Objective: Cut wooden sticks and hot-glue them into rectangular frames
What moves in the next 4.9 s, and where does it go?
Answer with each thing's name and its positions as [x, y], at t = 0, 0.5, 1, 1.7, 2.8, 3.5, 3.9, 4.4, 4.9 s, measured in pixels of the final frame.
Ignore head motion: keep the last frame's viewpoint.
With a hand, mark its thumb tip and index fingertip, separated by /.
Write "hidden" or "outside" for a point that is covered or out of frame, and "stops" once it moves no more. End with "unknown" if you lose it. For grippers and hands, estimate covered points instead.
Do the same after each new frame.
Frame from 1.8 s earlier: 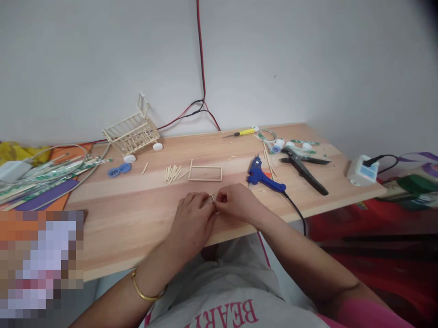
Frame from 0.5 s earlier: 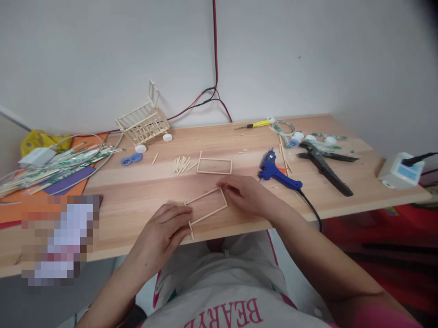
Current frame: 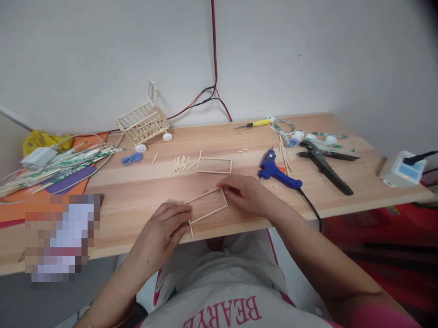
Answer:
short wooden stick: [224, 197] [225, 197] [224, 196] hidden [227, 194] [224, 195] [222, 196] [229, 194] [232, 206]
rectangular wooden stick frame: [207, 206] [207, 207] [206, 206] [206, 206] [214, 202] [216, 198] [212, 202] [205, 208] [205, 209]
left hand: [188, 226]/[197, 217] [188, 227]/[197, 217] [187, 224]/[195, 216] [187, 224]/[195, 216] [221, 212]/[222, 203] [222, 210]/[225, 209] [221, 210]/[226, 208] [191, 203]/[196, 196] [187, 240]/[193, 228]
right hand: [231, 191]/[217, 188] [231, 194]/[218, 190] [230, 207]/[225, 206] [230, 205]/[227, 209] [229, 194]/[233, 196] [227, 198]/[230, 201] [227, 200]/[229, 202] [232, 197]/[237, 200] [221, 192]/[216, 193]

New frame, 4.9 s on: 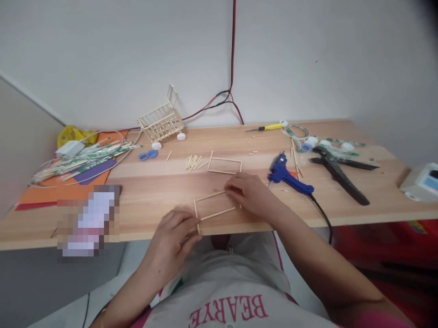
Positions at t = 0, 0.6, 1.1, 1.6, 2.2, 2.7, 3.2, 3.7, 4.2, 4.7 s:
short wooden stick: [240, 205] [240, 205] [240, 205] [238, 196] [239, 196] [239, 194] [232, 195] stops
rectangular wooden stick frame: [214, 206] [215, 205] [215, 206] [215, 204] [224, 202] stops
left hand: [197, 233]/[202, 222] [198, 231]/[204, 221] [199, 232]/[205, 220] [199, 231]/[205, 217] [222, 210]/[228, 205] [227, 209]/[228, 206] [227, 209]/[232, 204] [229, 209]/[234, 208] stops
right hand: [230, 191]/[226, 192] [231, 191]/[228, 194] [231, 191]/[227, 194] [231, 200]/[227, 193] [232, 201]/[227, 193] [241, 200]/[246, 202] [237, 198]/[240, 205] stops

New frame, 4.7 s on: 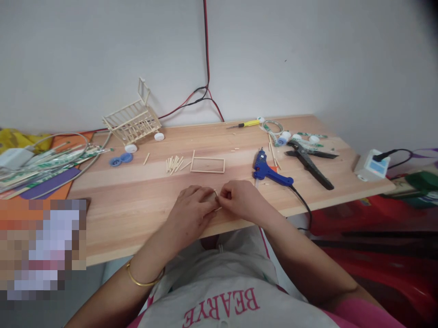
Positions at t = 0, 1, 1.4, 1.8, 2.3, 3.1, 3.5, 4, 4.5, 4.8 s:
blue hot glue gun: [266, 170] [268, 170] [279, 163] [297, 182] [307, 205] [283, 207] [280, 206] [277, 204] [275, 211] [273, 209]
short wooden stick: [217, 195] [226, 197] [226, 197] [226, 195] [235, 193] [224, 202] [222, 201] [228, 199] [222, 191] [224, 191]
rectangular wooden stick frame: [214, 205] [219, 204] [225, 204] [233, 223] stops
left hand: [214, 211]/[222, 208] [214, 211]/[217, 210] [212, 210]/[217, 208] [231, 196]/[217, 197] [241, 194]/[241, 196] [232, 202]/[234, 201] [231, 202]/[233, 201] [232, 200]/[231, 200] [220, 183]/[216, 188] [224, 183]/[220, 189]
right hand: [221, 196]/[225, 203] [274, 177]/[272, 166] [281, 174]/[281, 163] [289, 190]/[290, 185] [294, 213]/[292, 214] [272, 218]/[270, 216] [269, 219]/[268, 215] [268, 217]/[269, 214] [265, 226]/[278, 226] [264, 223]/[276, 224]

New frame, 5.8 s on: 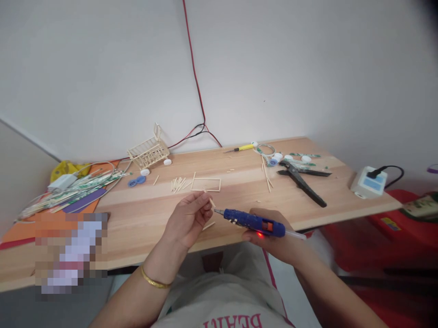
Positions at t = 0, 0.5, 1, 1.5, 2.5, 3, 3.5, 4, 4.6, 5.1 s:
blue hot glue gun: [253, 221] [257, 187] stops
short wooden stick: [211, 201] [206, 201] [221, 214] [218, 212] [210, 213] stops
rectangular wooden stick frame: [208, 225] [208, 225] [208, 225] [203, 221] [197, 215] [195, 216] [198, 216] stops
left hand: [210, 196]/[207, 200] [206, 198]/[203, 200] [223, 213]/[217, 214] [218, 215]/[214, 208] [205, 226]/[207, 226] [205, 226]/[207, 225] [206, 225]/[208, 225] [207, 225]/[210, 222] [207, 224]/[210, 222] [203, 225]/[205, 224]
right hand: [242, 234]/[256, 234] [262, 197]/[262, 186] [224, 214]/[222, 217] [219, 213]/[222, 216] [212, 213]/[217, 216] [212, 213]/[217, 217] [212, 212]/[219, 216] [212, 212]/[218, 215] [212, 212]/[218, 216] [221, 204]/[217, 205]

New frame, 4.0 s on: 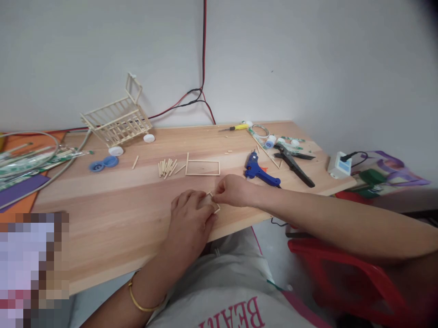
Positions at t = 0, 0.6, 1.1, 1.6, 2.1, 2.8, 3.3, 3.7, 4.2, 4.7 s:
rectangular wooden stick frame: [207, 206] [208, 206] [211, 209] [221, 209] [225, 203] [226, 211] [213, 219] [212, 218] [213, 218] [215, 215]
left hand: [213, 215]/[216, 212] [213, 215]/[216, 212] [210, 216]/[211, 215] [212, 208]/[211, 210] [222, 214]/[221, 212] [202, 212]/[202, 210] [192, 255]/[198, 234] [191, 252]/[198, 235] [192, 253]/[200, 234] [190, 235]/[194, 224]
right hand: [216, 200]/[221, 203] [216, 200]/[222, 203] [227, 191]/[221, 192] [229, 194]/[222, 197] [229, 202]/[225, 211] [230, 195]/[219, 200] [214, 191]/[209, 196] [214, 193]/[209, 197] [219, 193]/[211, 196] [223, 190]/[213, 194]

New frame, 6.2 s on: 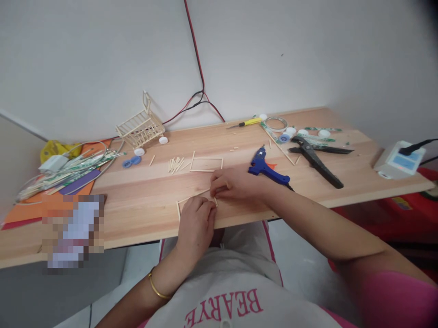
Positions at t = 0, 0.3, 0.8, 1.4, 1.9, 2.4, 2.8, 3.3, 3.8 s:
right hand: [218, 195]/[213, 198] [221, 190]/[211, 188] [220, 188]/[211, 189] [215, 187]/[212, 188] [217, 188]/[213, 188] [217, 189]/[211, 187] [217, 190]/[212, 187] [216, 182]/[211, 185] [211, 181]/[215, 187]

